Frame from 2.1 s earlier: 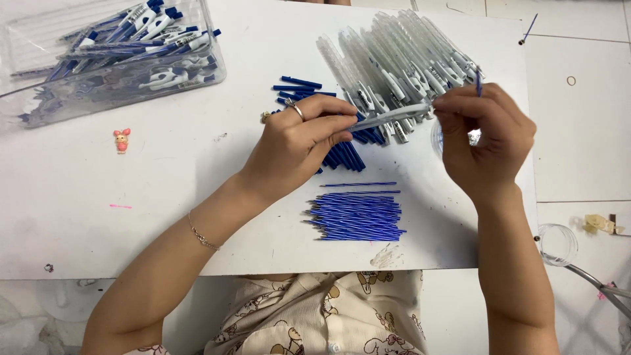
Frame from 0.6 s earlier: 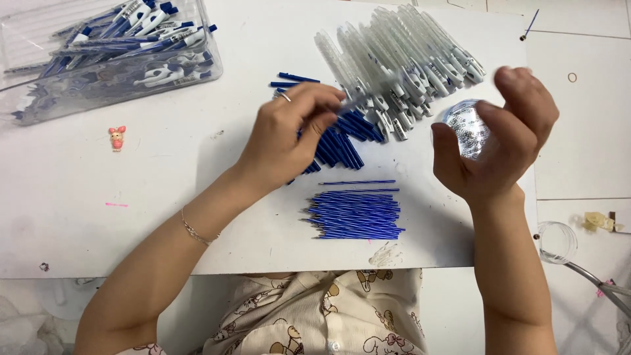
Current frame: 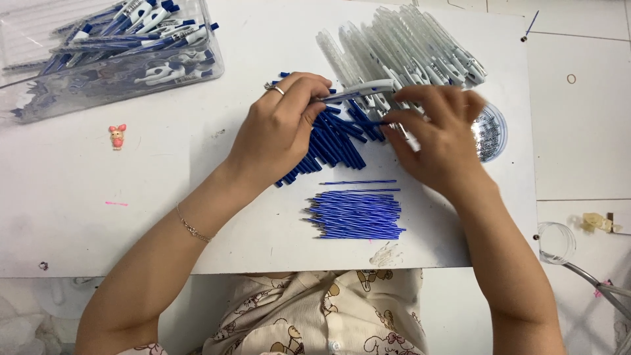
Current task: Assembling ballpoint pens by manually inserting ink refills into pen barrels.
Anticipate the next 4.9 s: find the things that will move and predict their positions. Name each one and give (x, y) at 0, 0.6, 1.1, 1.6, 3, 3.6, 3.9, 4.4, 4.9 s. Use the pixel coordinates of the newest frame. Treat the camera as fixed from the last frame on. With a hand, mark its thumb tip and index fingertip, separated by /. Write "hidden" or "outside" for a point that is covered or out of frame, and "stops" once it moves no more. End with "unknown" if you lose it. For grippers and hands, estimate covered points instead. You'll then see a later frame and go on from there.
clear pen barrel with white clip: (347, 93) (340, 97) (344, 105) (350, 110) (232, 65) hidden hidden hidden hidden
clear pen barrel with white clip: hidden hidden hidden hidden (360, 89) (355, 137) (357, 143) stops
dark blue plunger tube: (368, 123) (411, 99) (400, 106) (403, 113) hidden hidden hidden hidden hidden
left hand: (317, 104)/(324, 97) (309, 97)/(319, 92) (314, 102)/(322, 97) (318, 99)/(324, 98) (276, 55)/(279, 45) (323, 128)/(345, 115) (327, 134)/(346, 123) (326, 134)/(345, 123) (327, 134)/(349, 127)
right hand: (384, 121)/(384, 120) (433, 82)/(436, 94) (413, 93)/(417, 100) (404, 101)/(413, 107) (378, 99)/(382, 96) (473, 145)/(470, 118) (476, 138)/(470, 123) (464, 128)/(461, 118) (406, 132)/(394, 131)

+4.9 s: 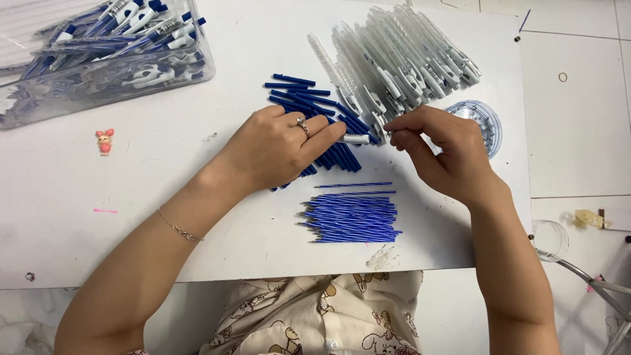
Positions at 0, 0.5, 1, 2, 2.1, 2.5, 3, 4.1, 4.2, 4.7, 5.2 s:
clear pen barrel with white clip: (351, 139) (353, 141) (351, 135) (328, 123) (327, 121) (325, 121) (331, 128) (315, 93) (318, 96) (327, 117) (334, 134)
thin blue ink refill: (354, 184) (354, 184) (354, 184) (353, 187) (353, 188) (352, 189) (374, 129) hidden hidden hidden hidden
dark blue plunger tube: hidden hidden hidden hidden hidden hidden hidden (353, 131) (354, 132) (385, 118) (374, 135)
left hand: (321, 131)/(344, 124) (318, 132)/(346, 126) (324, 134)/(342, 125) (307, 117)/(316, 111) (304, 116)/(314, 111) (301, 115)/(310, 111) (302, 122)/(316, 114) (306, 110)/(320, 100) (308, 112)/(322, 102) (307, 122)/(319, 115) (312, 132)/(326, 120)
right hand: (400, 128)/(388, 127) (386, 139)/(374, 134) (380, 139)/(375, 113) (373, 182)/(389, 187) (368, 192)/(383, 188) (367, 192)/(378, 188) (409, 132)/(434, 149) (368, 147)/(374, 141) (368, 144)/(377, 140) (413, 126)/(454, 151) (401, 132)/(440, 162)

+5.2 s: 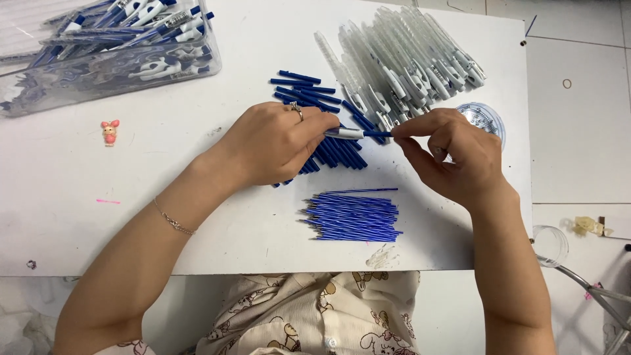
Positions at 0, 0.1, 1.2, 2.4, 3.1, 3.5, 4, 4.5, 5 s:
clear pen barrel with white clip: hidden hidden hidden (375, 104) (358, 122) (357, 120) (358, 125) (359, 125) (347, 104)
left hand: (316, 129)/(331, 117) (319, 129)/(337, 119) (204, 24)/(214, 14) (307, 111)/(319, 113) (321, 123)/(324, 122) (322, 124)/(327, 122) (323, 130)/(327, 127) (324, 130)/(328, 126) (320, 119)/(325, 112)
right hand: (404, 132)/(442, 161) (394, 138)/(433, 159) (412, 117)/(398, 114) (391, 122)/(400, 123) (441, 114)/(444, 97) (406, 120)/(398, 118) (392, 126)/(397, 117) (393, 129)/(405, 111) (383, 194)/(373, 187)

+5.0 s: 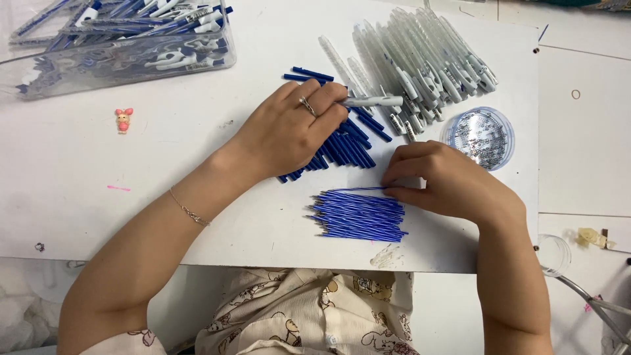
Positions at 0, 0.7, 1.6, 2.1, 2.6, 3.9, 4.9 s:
clear pen barrel with white clip: (365, 102) (364, 113) (359, 107) (357, 102) (368, 116) (375, 106) (375, 124)
thin blue ink refill: (365, 188) (376, 168) (425, 108) (422, 104) (413, 119) hidden hidden
dark blue plunger tube: hidden hidden hidden hidden hidden (455, 98) (409, 127)
left hand: (337, 115)/(342, 109) (329, 125)/(337, 112) (327, 115)/(331, 112) (325, 113)/(332, 108) (337, 124)/(340, 121) (348, 126)/(350, 125) (344, 128)/(346, 125)
right hand: (394, 194)/(385, 187) (417, 179)/(408, 171) (466, 108)/(458, 107) (461, 106)/(455, 106) (432, 116)/(431, 118) (488, 94)/(484, 100) (402, 126)/(410, 127)

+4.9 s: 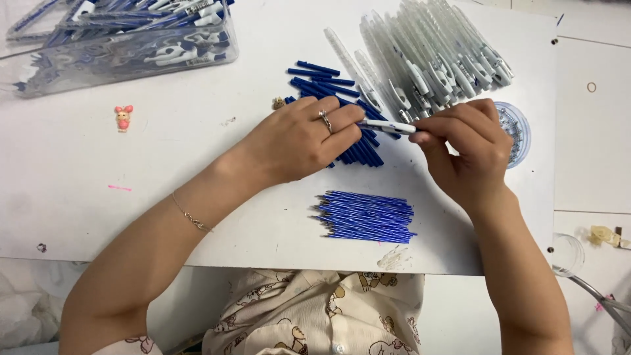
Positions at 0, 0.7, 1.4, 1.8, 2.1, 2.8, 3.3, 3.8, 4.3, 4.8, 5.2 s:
clear pen barrel with white clip: (349, 67) (349, 67) (349, 67) (349, 67) (349, 67) (349, 67) (349, 67) (351, 81) (382, 108) (384, 132) (390, 136)
dark blue plunger tube: hidden hidden hidden hidden hidden hidden hidden (398, 110) (388, 113) (374, 117) (388, 147)
left hand: (347, 130)/(349, 127) (305, 59)/(316, 39) unknown
right hand: (409, 128)/(417, 129) (439, 111)/(440, 108) (394, 143)/(399, 142) (449, 122)/(455, 124) (462, 122)/(466, 125) (498, 157)/(495, 142) (508, 145)/(500, 127) (494, 144)/(501, 118) (492, 127)/(496, 117) (414, 132)/(403, 114) (414, 128)/(397, 107)

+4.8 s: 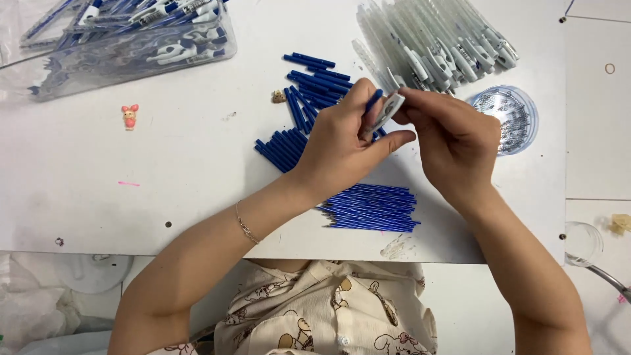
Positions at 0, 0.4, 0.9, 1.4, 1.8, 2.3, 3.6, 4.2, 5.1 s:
clear pen barrel with white clip: (383, 115) (389, 120) (383, 119) (387, 120) (380, 119) (384, 120) (391, 128) (356, 103) (316, 100)
dark blue plunger tube: (373, 101) (389, 131) (369, 118) (365, 117) (355, 113) (375, 118) (396, 142) (411, 144) (462, 93)
left hand: (410, 142)/(375, 121) (393, 137)/(386, 111) (406, 142)/(381, 128) (410, 134)/(367, 137) (405, 126)/(367, 133) (403, 126)/(373, 133) (373, 140)/(381, 131) (337, 100)/(353, 86) (351, 99)/(372, 85)
right hand: (415, 116)/(402, 97) (414, 111)/(397, 91) (410, 122)/(409, 109) (419, 113)/(398, 115) (413, 123)/(397, 109) (485, 94)/(481, 91) (392, 154)/(402, 103) (416, 162)/(393, 137) (434, 117)/(431, 108)

